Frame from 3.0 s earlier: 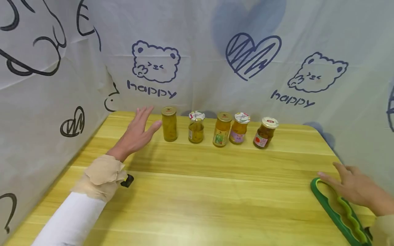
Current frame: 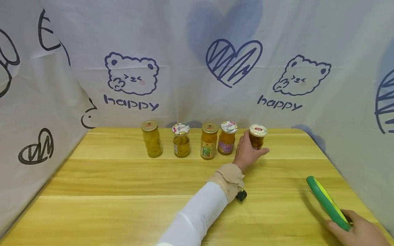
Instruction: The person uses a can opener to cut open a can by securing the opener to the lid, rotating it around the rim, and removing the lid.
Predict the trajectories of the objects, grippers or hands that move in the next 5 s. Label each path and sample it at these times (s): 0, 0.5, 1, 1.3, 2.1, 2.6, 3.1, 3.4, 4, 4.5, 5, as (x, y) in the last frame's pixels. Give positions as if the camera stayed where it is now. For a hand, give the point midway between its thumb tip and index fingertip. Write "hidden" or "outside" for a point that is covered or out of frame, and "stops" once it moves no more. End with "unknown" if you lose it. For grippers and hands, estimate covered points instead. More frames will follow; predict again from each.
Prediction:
green and yellow jar opener: hidden hidden hidden (319, 193) (313, 175) (296, 169) (288, 167) (287, 166) (287, 165) stops
jar of dark red fruit: (256, 140) (258, 144) (265, 155) (267, 159) (273, 171) (281, 178) stops
white lid with red logo: (258, 130) (261, 134) (268, 143) (270, 147) (277, 159) (288, 165) (291, 166) (291, 166) (290, 165) stops
left hand: (253, 137) (257, 141) (264, 151) (268, 154) (274, 165) (284, 174) (288, 180) (289, 179) (288, 178) stops

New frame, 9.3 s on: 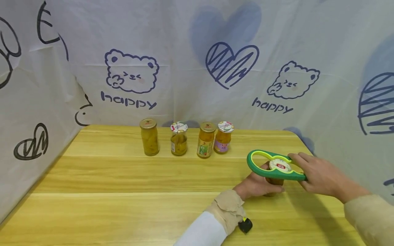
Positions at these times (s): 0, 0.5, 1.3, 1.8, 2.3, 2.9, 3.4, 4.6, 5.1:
green and yellow jar opener: (280, 166) (280, 166) (286, 158) (296, 150) (312, 153) (312, 158) (308, 162) hidden (295, 170)
white lid with red logo: (280, 166) (280, 166) (287, 157) (296, 155) (307, 153) (308, 154) (307, 157) (295, 166) (292, 166)
left hand: (279, 173) (279, 173) (278, 175) (278, 175) (278, 176) (278, 173) (274, 151) (294, 162) (292, 164)
right hand: (287, 165) (286, 165) (290, 159) (289, 162) (289, 164) (286, 169) (285, 175) unknown

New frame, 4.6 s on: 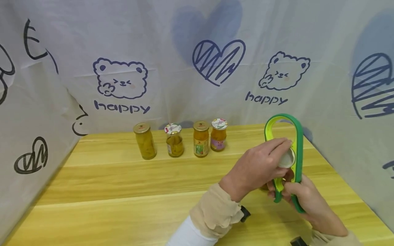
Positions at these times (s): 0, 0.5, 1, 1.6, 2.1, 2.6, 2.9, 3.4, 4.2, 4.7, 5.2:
green and yellow jar opener: hidden (288, 161) (300, 156) (324, 151) (325, 150) (320, 150) (319, 151) (316, 151) (315, 150) (312, 153) (306, 154)
white lid with red logo: (286, 157) (283, 158) (278, 161) (288, 187) (286, 208) (283, 208) (283, 207) (277, 204) stops
left hand: (286, 154) (284, 156) (279, 159) (288, 189) (285, 208) (280, 210) (281, 209) (285, 202) (231, 137) (218, 137) (217, 131)

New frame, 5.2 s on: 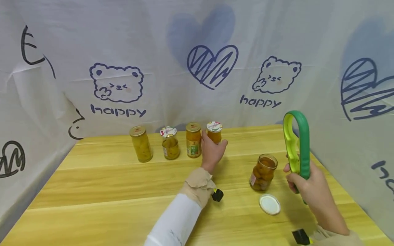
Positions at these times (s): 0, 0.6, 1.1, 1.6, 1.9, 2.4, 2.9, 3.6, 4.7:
green and yellow jar opener: (297, 154) (296, 155) (294, 155) (293, 155) (292, 155) (288, 154) (287, 154) (277, 149) (232, 162)
orange fruit jar with purple label and patterned lid: (214, 137) (214, 136) (214, 137) (215, 142) (214, 145) (217, 154) (219, 159) (223, 167) (227, 182)
left hand: (212, 133) (214, 127) (216, 130) (218, 135) (218, 139) (222, 146) (224, 151) (228, 159) (235, 174)
right hand: (280, 167) (279, 168) (278, 168) (278, 167) (277, 167) (275, 167) (274, 167) (269, 163) (242, 167)

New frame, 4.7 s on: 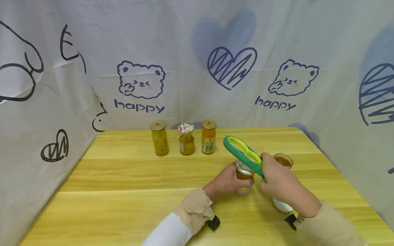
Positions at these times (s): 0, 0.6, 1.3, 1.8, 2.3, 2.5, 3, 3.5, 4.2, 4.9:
green and yellow jar opener: (248, 159) (246, 164) (244, 163) (244, 163) (245, 164) (245, 163) (244, 164) stops
right hand: (258, 165) (256, 169) (253, 169) (250, 168) (257, 172) (257, 173) (257, 172) (255, 169) (254, 168) (254, 164)

